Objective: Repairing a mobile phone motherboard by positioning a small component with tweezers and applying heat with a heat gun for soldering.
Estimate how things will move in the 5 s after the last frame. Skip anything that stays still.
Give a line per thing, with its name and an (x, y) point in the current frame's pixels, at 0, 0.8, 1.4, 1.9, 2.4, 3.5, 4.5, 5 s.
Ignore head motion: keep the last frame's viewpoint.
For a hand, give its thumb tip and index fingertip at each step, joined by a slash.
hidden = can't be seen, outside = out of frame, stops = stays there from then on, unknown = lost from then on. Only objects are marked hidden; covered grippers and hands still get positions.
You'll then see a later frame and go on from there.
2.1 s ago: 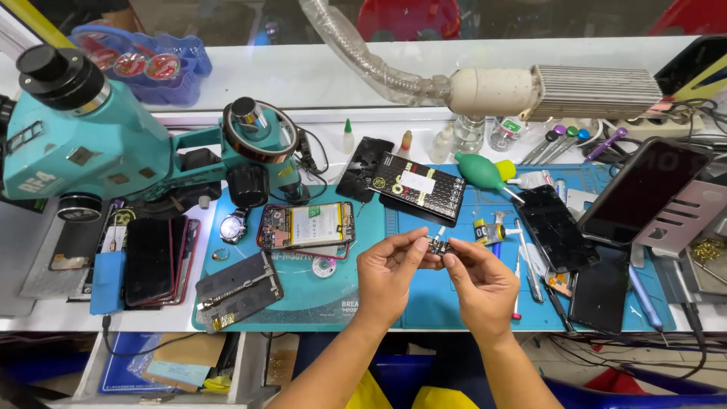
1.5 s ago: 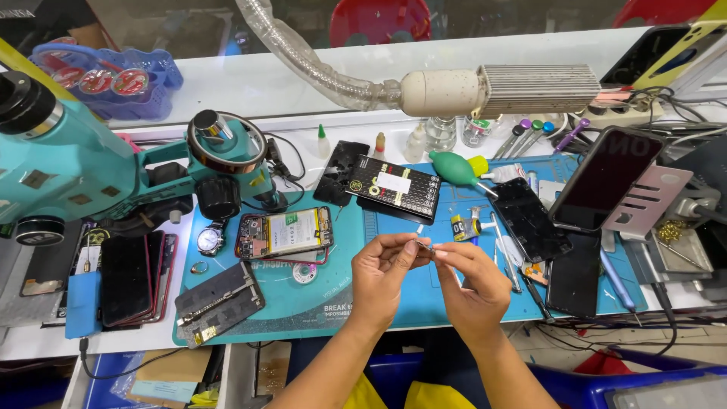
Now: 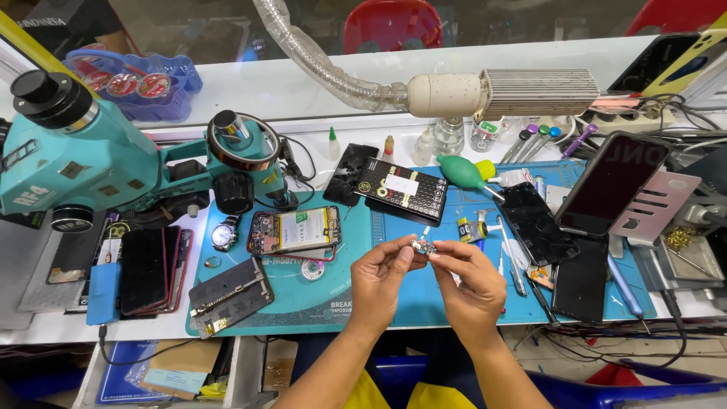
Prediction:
small phone circuit board: (423, 245) (412, 246) (425, 226) (427, 232) (412, 259) (408, 255) (403, 261) (392, 267)
left hand: (410, 252)/(417, 238) (400, 249)/(405, 234) (421, 221)/(424, 209) (411, 238)/(410, 211) (191, 280)/(190, 309) (112, 294)/(96, 284) (120, 298)/(86, 305) (388, 283)/(394, 281)
right hand: (434, 262)/(432, 256) (428, 251)/(423, 241) (434, 231)/(427, 224) (433, 240)/(439, 226) (413, 259)/(409, 246) (413, 261)/(406, 242) (410, 262)/(402, 258) (430, 266)/(413, 265)

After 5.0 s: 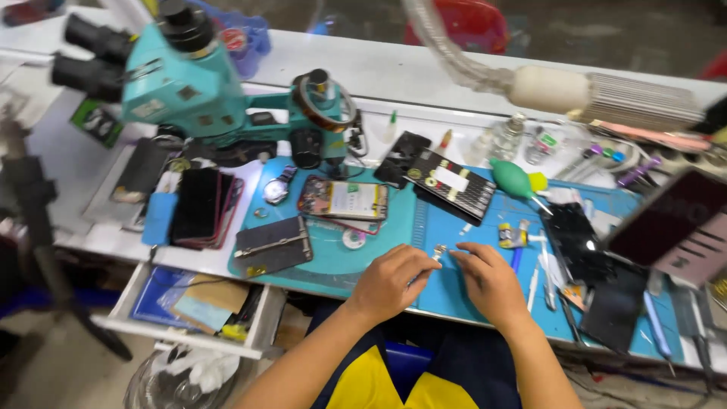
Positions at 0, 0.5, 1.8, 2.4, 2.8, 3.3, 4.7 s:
small phone circuit board: (438, 252) hidden hidden hidden hidden hidden (469, 265)
dark metal circuit board clamp holder: (273, 247) (276, 247) (449, 266) (452, 264) (453, 265) (444, 263) (445, 262)
left hand: (431, 267)/(439, 266) (281, 281)/(265, 224) (445, 293)/(444, 247) (446, 290)/(445, 249) (447, 299)/(460, 246) (443, 289)/(458, 238) (461, 269)/(465, 266)
right hand: (467, 263)/(451, 258) (423, 265)/(416, 252) (469, 257)/(475, 235) (472, 270)/(479, 231) (483, 282)/(489, 237) (471, 283)/(473, 237) (481, 260)/(480, 258)

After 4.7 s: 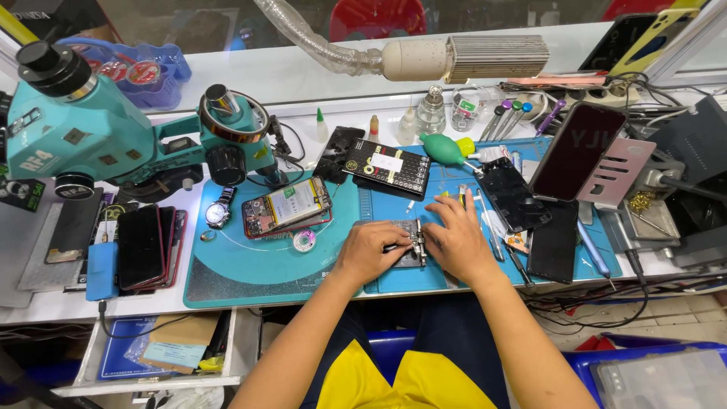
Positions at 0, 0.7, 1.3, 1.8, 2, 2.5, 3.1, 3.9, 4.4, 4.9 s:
dark metal circuit board clamp holder: (395, 244) (393, 245) (394, 245) (394, 245) (395, 245) (395, 245) (397, 245) (379, 247) (370, 247) (367, 246)
left hand: (408, 247)/(411, 243) (409, 243)/(411, 242) (410, 244)/(413, 241) (411, 243)/(413, 242) (411, 243)/(414, 242) (410, 244)/(414, 222) (400, 246)/(408, 225) (367, 255)/(375, 225) (357, 250)/(365, 216) (358, 249)/(365, 212)
right hand: (427, 234)/(425, 232) (433, 256)/(432, 253) (426, 255)/(427, 253) (426, 253)/(427, 251) (426, 254)/(428, 250) (415, 252)/(415, 224) (416, 252)/(417, 225) (395, 247)/(391, 232) (371, 240)/(369, 239) (377, 242)/(377, 240)

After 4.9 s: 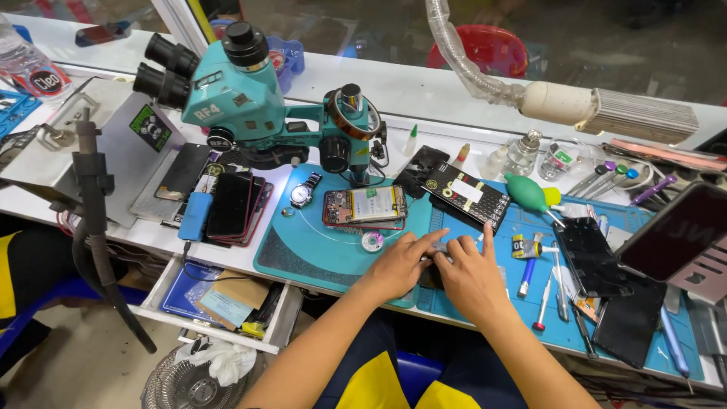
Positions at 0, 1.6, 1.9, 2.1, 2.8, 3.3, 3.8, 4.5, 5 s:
dark metal circuit board clamp holder: (437, 264) (462, 268) (462, 268) (462, 268) (456, 267) (456, 267) (453, 267) (455, 270) (391, 279)
left hand: (425, 264)/(444, 231) (432, 261)/(442, 223) (426, 260)/(437, 227) (423, 261)/(439, 234) (461, 296)/(480, 254) (460, 296)/(477, 255) (463, 283)/(464, 260) (469, 305)/(477, 257) (404, 309)/(401, 255)
right hand: (444, 263)/(444, 261) outside outside (652, 351)/(636, 344) (490, 305)/(479, 285) (489, 305)/(477, 284) (488, 293)/(482, 276) (479, 273)/(479, 269) (498, 259)/(499, 253)

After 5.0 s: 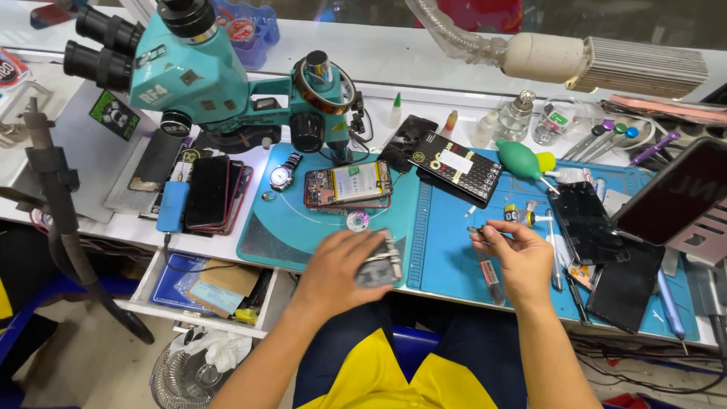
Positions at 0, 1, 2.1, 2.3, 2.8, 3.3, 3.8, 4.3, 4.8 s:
small phone circuit board: (476, 232) (482, 216) (512, 221) (493, 231) (470, 237) (471, 245) (469, 245) (463, 245) (457, 246)
dark metal circuit board clamp holder: (373, 260) (271, 235) (379, 273) (443, 258) (447, 245) (446, 247) (449, 247) (431, 245) (435, 244)
left hand: (389, 289)/(382, 234) (290, 251)/(262, 216) (381, 308)/(369, 257) (440, 291)/(444, 243) (456, 267)/(466, 225) (460, 258)/(466, 238) (455, 253)/(462, 233) (416, 239)/(417, 216) (446, 254)/(452, 235)
right hand: (485, 231)/(487, 225) (486, 223)/(488, 218) (522, 220)/(521, 216) (499, 224)/(493, 212) (475, 242)/(472, 226) (481, 245)/(476, 235) (463, 268)/(463, 226) (432, 274)/(436, 223) (456, 267)/(458, 234)

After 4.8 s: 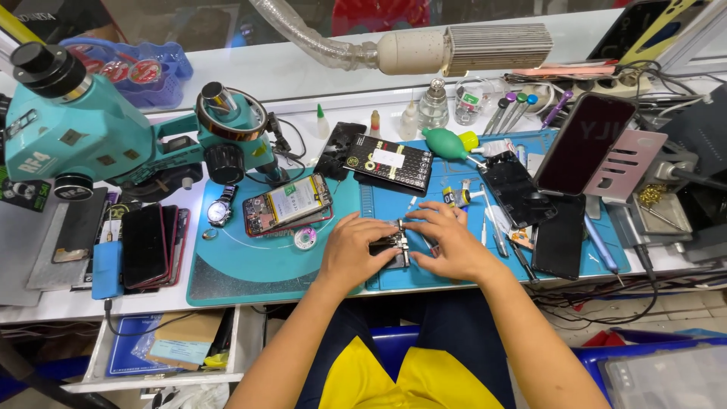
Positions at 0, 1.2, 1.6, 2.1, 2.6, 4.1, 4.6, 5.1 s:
small phone circuit board: (402, 241) (347, 254) stops
dark metal circuit board clamp holder: (382, 244) (325, 260) stops
left hand: (396, 251)/(397, 231) (337, 268)/(333, 248) (348, 264)/(345, 243) (341, 262)/(338, 242) (339, 261)/(338, 240) (339, 257)/(342, 243) stops
right hand: (409, 261)/(403, 229) (356, 263)/(350, 229) (370, 252)/(361, 240) (356, 242)/(349, 237) (365, 245)/(353, 234) stops

